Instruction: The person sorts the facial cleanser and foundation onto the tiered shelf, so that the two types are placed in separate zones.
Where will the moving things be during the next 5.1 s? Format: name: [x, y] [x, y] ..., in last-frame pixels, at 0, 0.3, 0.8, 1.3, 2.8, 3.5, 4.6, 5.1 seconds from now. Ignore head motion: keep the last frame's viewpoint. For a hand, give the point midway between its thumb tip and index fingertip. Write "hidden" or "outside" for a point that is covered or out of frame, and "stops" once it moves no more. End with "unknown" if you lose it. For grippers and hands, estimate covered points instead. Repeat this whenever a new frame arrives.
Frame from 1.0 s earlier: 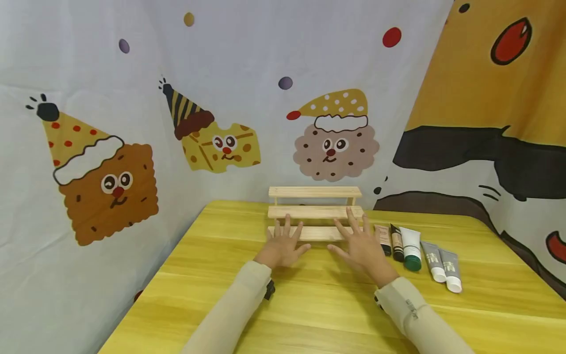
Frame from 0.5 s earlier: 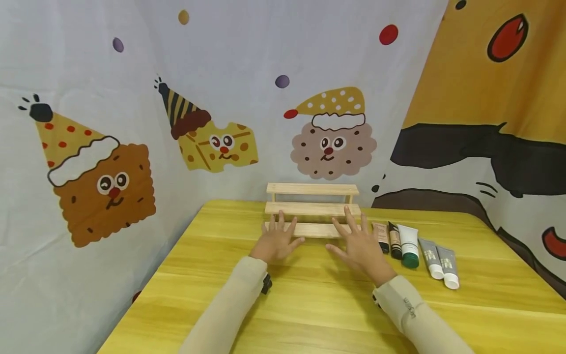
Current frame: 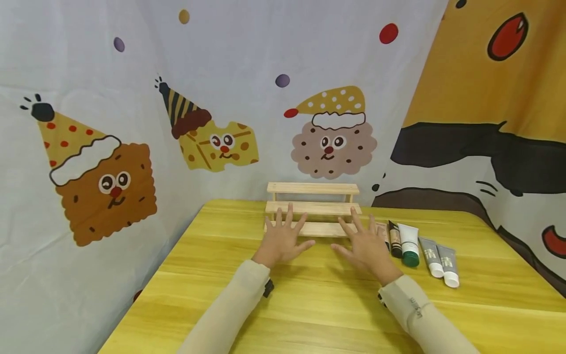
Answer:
white tube with green cap: [409, 244] [409, 244] [409, 244] [409, 244] [409, 244] [409, 244] [409, 244] [396, 242]
left hand: [312, 228] [305, 224] [288, 224] [279, 224] stops
right hand: [336, 232] [346, 228] [374, 228] [385, 229] [377, 233] [375, 232] [402, 229] [415, 237]

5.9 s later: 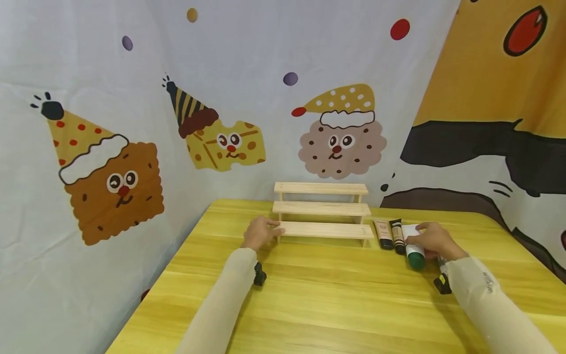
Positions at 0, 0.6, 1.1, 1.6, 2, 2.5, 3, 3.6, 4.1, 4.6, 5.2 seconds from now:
white tube with green cap: [413, 246] [402, 231] [389, 224] [377, 214] [366, 208] [355, 201] [348, 193] [341, 186] [334, 181] [323, 176] [318, 171]
right hand: [416, 236] [403, 222] [389, 214] [376, 205] [366, 199] [356, 192] [348, 185] [340, 179] [333, 177] [324, 174] [320, 171]

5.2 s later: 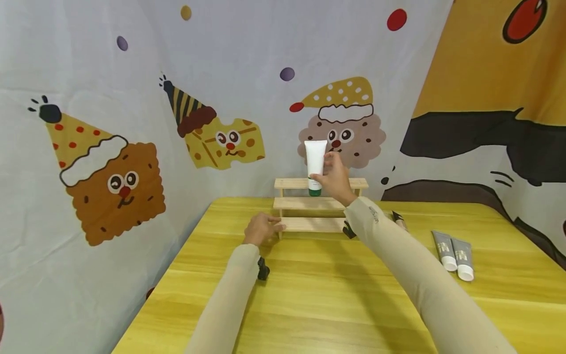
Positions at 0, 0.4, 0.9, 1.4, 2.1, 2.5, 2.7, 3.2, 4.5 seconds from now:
white tube with green cap: [315, 167] [310, 165] [308, 162] [301, 161] [297, 161] stops
right hand: [319, 167] [315, 163] [312, 160] [305, 160] [301, 161] [300, 160] [300, 160] [301, 164] [325, 179]

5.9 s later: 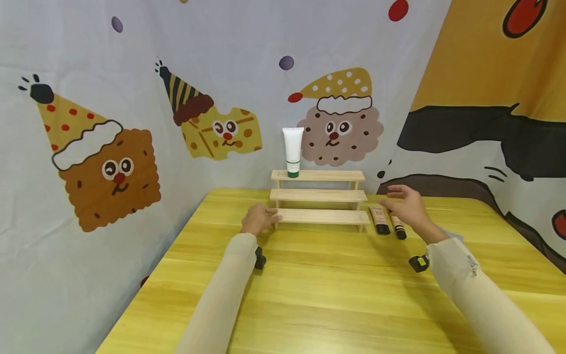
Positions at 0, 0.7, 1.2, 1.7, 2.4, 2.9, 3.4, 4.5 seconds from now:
gray tube with white cap: [454, 236] [454, 236] [454, 236] [454, 236] [441, 231] [439, 231] [434, 229] [432, 227]
right hand: [387, 193] [415, 207] [434, 220] [443, 230] [444, 236] [444, 237] [438, 236] [430, 239]

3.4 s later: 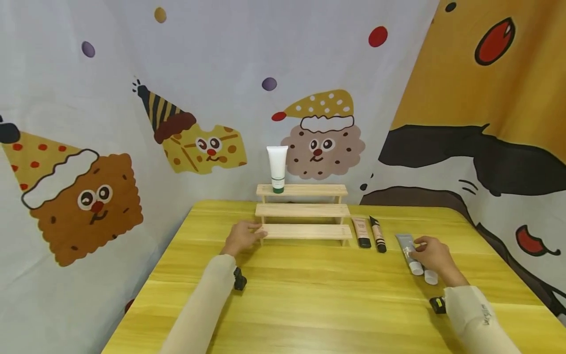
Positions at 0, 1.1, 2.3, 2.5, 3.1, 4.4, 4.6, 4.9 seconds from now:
gray tube with white cap: [409, 254] [408, 252] [401, 247] [394, 242] [374, 229] [349, 208] [346, 203] [343, 199]
right hand: [416, 248] [409, 250] [403, 242] [396, 238] [378, 225] [353, 206] [349, 202] [347, 198]

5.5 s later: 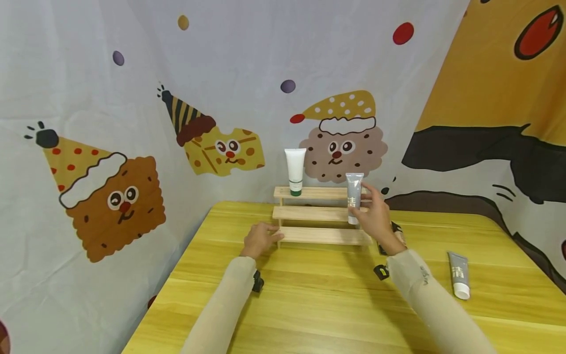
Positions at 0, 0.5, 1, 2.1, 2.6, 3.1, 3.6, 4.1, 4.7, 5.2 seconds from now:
gray tube with white cap: [354, 199] [344, 193] [332, 187] [320, 175] stops
right hand: [358, 195] [348, 191] [335, 186] [323, 174] [321, 174] [322, 174] [323, 174] [328, 181] [348, 186] [362, 190]

